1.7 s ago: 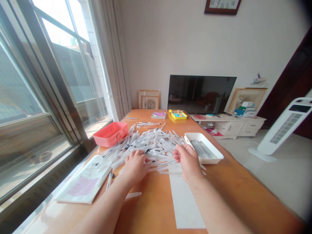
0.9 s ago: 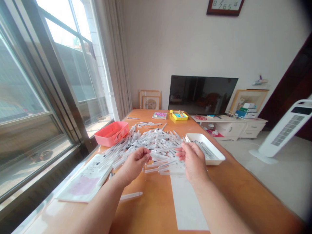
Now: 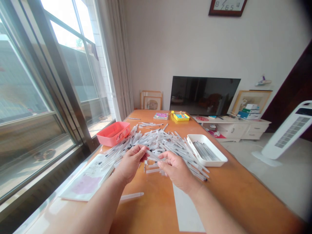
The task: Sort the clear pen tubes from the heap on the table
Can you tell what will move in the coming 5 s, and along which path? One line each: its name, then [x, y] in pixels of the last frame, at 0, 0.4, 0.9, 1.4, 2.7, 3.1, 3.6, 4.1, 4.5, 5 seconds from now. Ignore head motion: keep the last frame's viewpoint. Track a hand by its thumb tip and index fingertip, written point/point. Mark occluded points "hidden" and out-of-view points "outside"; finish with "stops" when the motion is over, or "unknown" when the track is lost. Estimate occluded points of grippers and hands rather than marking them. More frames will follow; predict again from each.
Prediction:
clear pen tube with refill: [154, 157] [154, 157] [155, 156] [155, 156] [161, 155] [171, 149] [197, 136] [203, 147] hidden hidden
left hand: [147, 147]/[149, 151] [148, 147]/[150, 150] [151, 148]/[152, 149] [151, 148]/[152, 149] [152, 150]/[153, 147] [156, 154]/[157, 159] [155, 152]/[156, 156] [149, 148]/[149, 151] [143, 144]/[143, 147] [136, 142]/[136, 145]
right hand: [160, 162]/[159, 160] [159, 163]/[155, 162] [161, 162]/[158, 162] [160, 163]/[157, 162] [168, 158]/[167, 161] [172, 151]/[171, 150] [198, 135]/[196, 136] [207, 148]/[208, 149] [207, 146]/[206, 146] [166, 158]/[165, 159]

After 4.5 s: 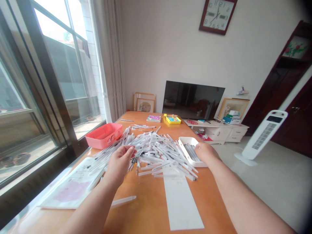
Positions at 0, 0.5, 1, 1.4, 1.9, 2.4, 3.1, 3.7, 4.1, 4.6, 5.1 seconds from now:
clear pen tube: hidden hidden hidden hidden hidden hidden hidden [136, 176] [143, 165] [140, 159] [131, 158]
left hand: [137, 146]/[136, 149] [130, 144]/[129, 147] [123, 144]/[124, 145] [126, 145]/[126, 147] [128, 147]/[129, 148] [134, 154]/[135, 153] [139, 154]/[142, 156] [135, 156]/[137, 153] [133, 160]/[139, 150] [135, 154]/[134, 159] [133, 151]/[133, 154]
right hand: [196, 148]/[195, 148] [159, 159]/[158, 161] [152, 162]/[150, 163] [151, 163]/[149, 164] [149, 163]/[149, 164] [153, 157]/[153, 158] [142, 157]/[142, 160] [136, 187]/[140, 187] [146, 169]/[147, 171] [147, 159]/[146, 161] [139, 175]/[136, 174]

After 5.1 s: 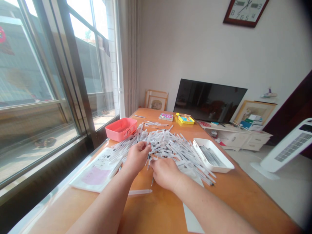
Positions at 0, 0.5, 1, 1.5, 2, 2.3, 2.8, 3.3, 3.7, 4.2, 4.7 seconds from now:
clear pen tube: [150, 153] [150, 151] [161, 151] [169, 158] [170, 159] [169, 158] [164, 154] [156, 150] [151, 149] [151, 149] [159, 151]
thin black ink refill: [153, 167] [152, 166] [180, 143] [194, 137] [192, 138] [185, 143] [172, 148] hidden hidden hidden hidden
left hand: [152, 146]/[152, 149] [153, 145]/[152, 151] [165, 156]/[163, 162] [170, 166]/[169, 170] [171, 167]/[170, 171] [170, 165]/[170, 169] [166, 159]/[166, 162] [159, 151]/[158, 153] [156, 149]/[155, 149] [156, 150]/[156, 149] [160, 152]/[159, 154]
right hand: [157, 171]/[153, 169] [159, 164]/[154, 161] [178, 142]/[182, 134] [187, 138]/[197, 131] [185, 139]/[198, 131] [182, 140]/[189, 133] [173, 149]/[168, 147] [170, 156]/[167, 155] [168, 163]/[166, 165] [163, 164]/[165, 165] [172, 154]/[171, 157]

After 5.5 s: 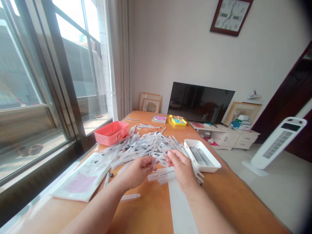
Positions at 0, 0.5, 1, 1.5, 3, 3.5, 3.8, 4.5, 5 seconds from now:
left hand: [157, 168]/[157, 170] [157, 168]/[158, 171] [158, 169]/[158, 171] [157, 168]/[158, 174] [161, 170]/[160, 176] [159, 170]/[159, 175] [158, 170]/[157, 176] [159, 167]/[157, 171] [159, 166]/[156, 173]
right hand: [170, 152]/[166, 151] [168, 152]/[165, 153] [168, 153]/[164, 155] [169, 153]/[165, 155] [172, 151]/[169, 159] [171, 151]/[166, 156] [170, 152]/[169, 160] stops

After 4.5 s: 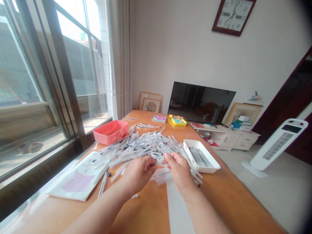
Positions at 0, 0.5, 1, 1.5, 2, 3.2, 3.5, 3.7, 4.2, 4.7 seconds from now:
clear pen tube: [160, 161] [161, 160] [163, 161] [164, 159] [180, 152] [184, 147] [184, 149] [180, 152] [149, 159] [148, 160]
left hand: [157, 167]/[155, 171] [157, 166]/[154, 173] [159, 165]/[157, 175] [154, 158]/[154, 159] [140, 160]/[142, 160] [150, 161]/[148, 160] [152, 161]/[150, 160] [149, 156]/[148, 157] [144, 148]/[146, 153] [145, 148]/[147, 152]
right hand: [167, 153]/[166, 161] [169, 152]/[167, 161] [169, 152]/[168, 161] [170, 152]/[167, 156] [177, 149]/[176, 155] [182, 148]/[180, 152] [181, 148]/[179, 154] [177, 150]/[176, 155] [153, 165]/[150, 161] [153, 167]/[146, 162]

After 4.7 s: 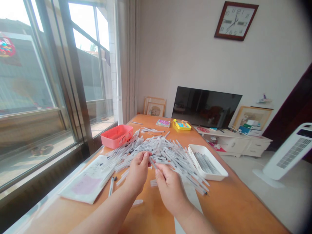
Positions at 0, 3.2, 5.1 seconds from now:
clear pen tube: [154, 164] [203, 142] [203, 154]
right hand: [158, 172]/[152, 166] [204, 151]/[199, 148] [203, 147]/[203, 148]

